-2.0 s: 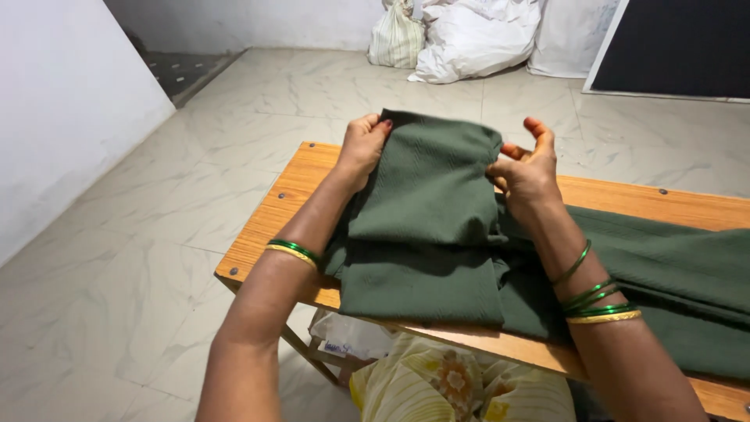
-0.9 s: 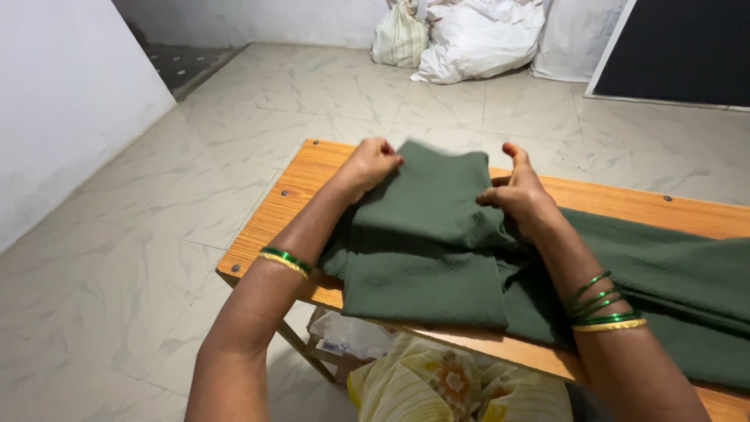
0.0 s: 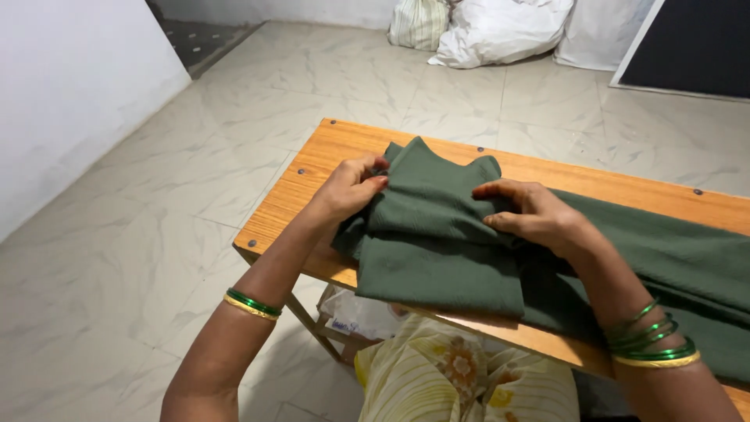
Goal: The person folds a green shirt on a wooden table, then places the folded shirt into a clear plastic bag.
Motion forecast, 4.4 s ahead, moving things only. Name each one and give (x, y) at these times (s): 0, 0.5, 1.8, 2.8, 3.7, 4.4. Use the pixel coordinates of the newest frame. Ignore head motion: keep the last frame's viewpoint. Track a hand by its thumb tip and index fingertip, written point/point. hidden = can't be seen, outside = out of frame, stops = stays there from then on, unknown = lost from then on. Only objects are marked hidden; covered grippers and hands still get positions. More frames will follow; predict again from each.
dark green button shirt: (533, 264) (538, 269) (531, 259) (542, 256) (540, 263) (561, 249)
left hand: (385, 183)/(390, 170) (374, 182)/(379, 169) (383, 171)/(374, 170) (434, 120)/(437, 116) (384, 171)/(399, 164) (398, 211)/(396, 194)
right hand: (491, 224)/(475, 199) (514, 212)/(507, 183) (486, 197)/(493, 154) (509, 157)/(508, 149) (518, 202)/(512, 202) (471, 220)/(456, 173)

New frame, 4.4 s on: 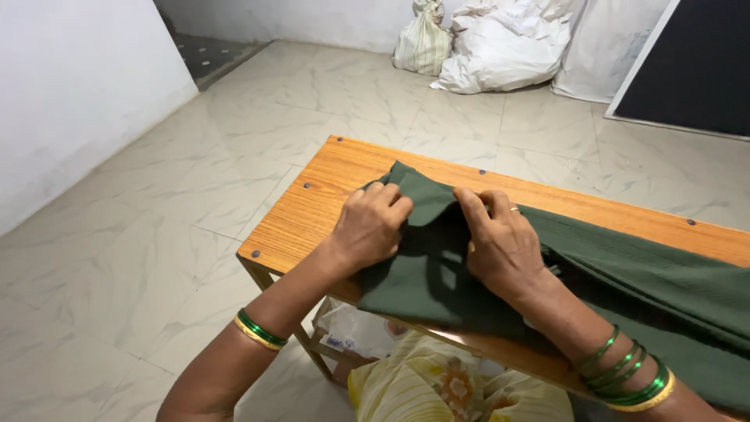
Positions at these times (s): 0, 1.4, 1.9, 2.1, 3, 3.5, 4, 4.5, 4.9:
dark green button shirt: (560, 267) (566, 268) (549, 237) (546, 300) (533, 294) (528, 304) (526, 288) (505, 276) (502, 270)
left hand: (402, 226)/(401, 209) (416, 251)/(425, 223) (417, 261)/(414, 241) (447, 234)/(435, 205) (422, 185)/(420, 180) (428, 185)/(423, 173) (445, 236)/(430, 200) (457, 176)/(448, 174) (497, 206)/(488, 202)
right hand: (473, 237)/(460, 191) (472, 274)/(452, 240) (499, 271)/(469, 244) (485, 225)/(470, 213) (485, 211)/(491, 204) (483, 213)/(491, 205) (498, 222)/(497, 198) outside outside

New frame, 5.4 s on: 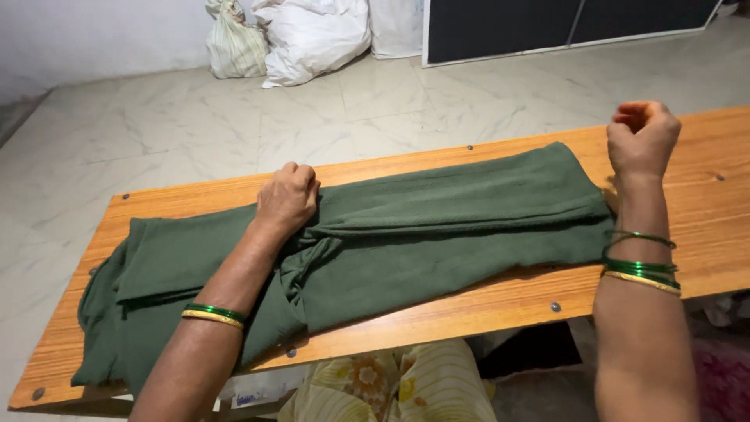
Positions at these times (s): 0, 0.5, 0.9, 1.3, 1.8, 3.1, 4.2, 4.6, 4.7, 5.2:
dark green button shirt: (352, 258) (346, 284) (364, 262) (362, 267) (338, 249) (346, 248) (349, 237) (351, 239) (350, 238) (344, 234)
left hand: (318, 182)/(310, 181) (393, 244)/(386, 216) (372, 200)/(372, 201) (385, 211)/(383, 197) (516, 132)/(512, 123) (555, 165)/(547, 153) (519, 217)/(506, 210) (549, 207)/(537, 189) (540, 200)/(531, 191) (560, 162)/(538, 153)
right hand: (612, 127)/(621, 108) (580, 189)/(570, 177) (590, 132)/(585, 133) (597, 141)/(585, 132) (585, 130)/(601, 104) (599, 190)/(577, 191) (639, 242)/(635, 230) (569, 257)/(566, 227) (564, 261)/(560, 227) (563, 258)/(561, 215)

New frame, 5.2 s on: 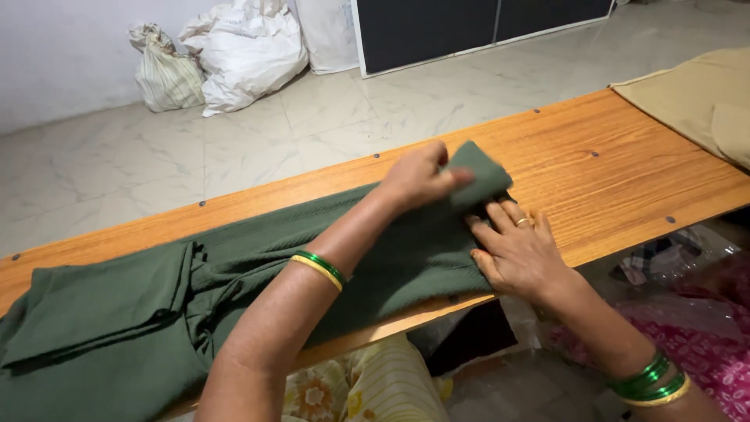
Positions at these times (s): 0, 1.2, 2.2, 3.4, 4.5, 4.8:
dark green button shirt: (264, 264) (281, 263) (261, 253) (280, 273) (305, 291) (315, 283)
left hand: (457, 165)/(441, 158) (458, 201)/(462, 193) (360, 212)/(364, 204) (357, 322)/(348, 268) (318, 268)/(299, 223) (322, 280)/(303, 231)
right hand: (475, 253)/(469, 213) (497, 192)/(500, 173) (493, 162)/(486, 151) (480, 185)/(508, 163) (493, 177)/(528, 166) (502, 200)/(526, 189)

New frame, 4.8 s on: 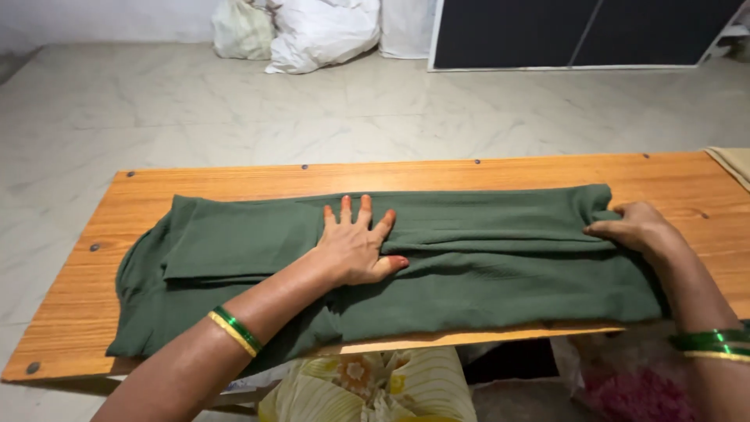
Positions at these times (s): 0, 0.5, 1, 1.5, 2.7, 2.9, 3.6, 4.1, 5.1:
dark green button shirt: (381, 264) (376, 273) (361, 264) (348, 267) (366, 277) (359, 250) (341, 263) (332, 276) (345, 263)
left hand: (406, 263)/(390, 210) (432, 191)/(421, 182) (417, 186)/(411, 173) (386, 176)/(393, 172) (450, 125)/(436, 107) (379, 170)/(373, 146) (358, 222)/(346, 178) (366, 232)/(332, 181) (352, 204)/(347, 183)
right hand: (589, 229)/(614, 224) (551, 138)/(561, 145) (488, 151)/(477, 142) (395, 237)/(405, 210) (402, 291)/(395, 260) (423, 272)/(415, 247) (477, 294)/(463, 270) (459, 276)/(445, 224) (481, 248)/(487, 233)

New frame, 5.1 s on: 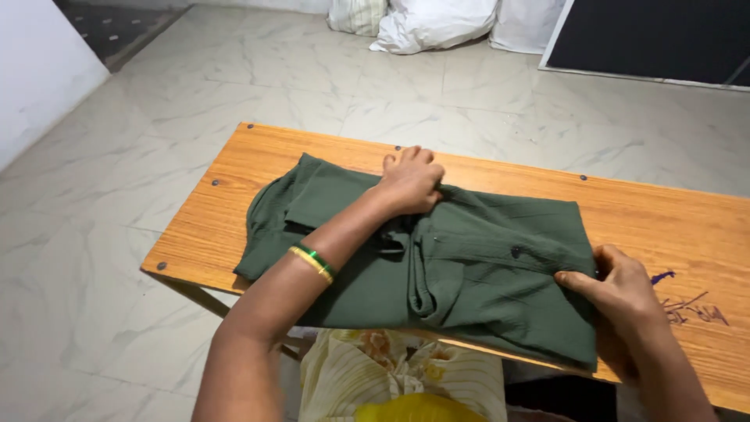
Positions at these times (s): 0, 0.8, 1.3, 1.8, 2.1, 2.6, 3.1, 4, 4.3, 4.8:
dark green button shirt: (416, 252) (410, 260) (421, 261) (426, 261) (437, 260) (392, 238) (323, 232) (343, 238) (343, 234) (398, 187)
left hand: (438, 197)/(438, 175) (448, 282)/(445, 229) (460, 283)/(452, 207) (463, 270)/(448, 213) (462, 243)/(448, 228) (391, 148)/(398, 156) (246, 170)/(278, 169) (296, 209)/(290, 184) (293, 208)/(280, 180) (329, 205)/(304, 169)
right hand: (563, 277)/(573, 264) (565, 225)/(571, 222) (573, 222)/(589, 217) (564, 280)/(561, 270) (590, 253)/(591, 247) (451, 143)/(473, 113) (274, 164)/(274, 143) (360, 225)/(360, 190) (410, 213)/(429, 202) (430, 163)/(452, 110)

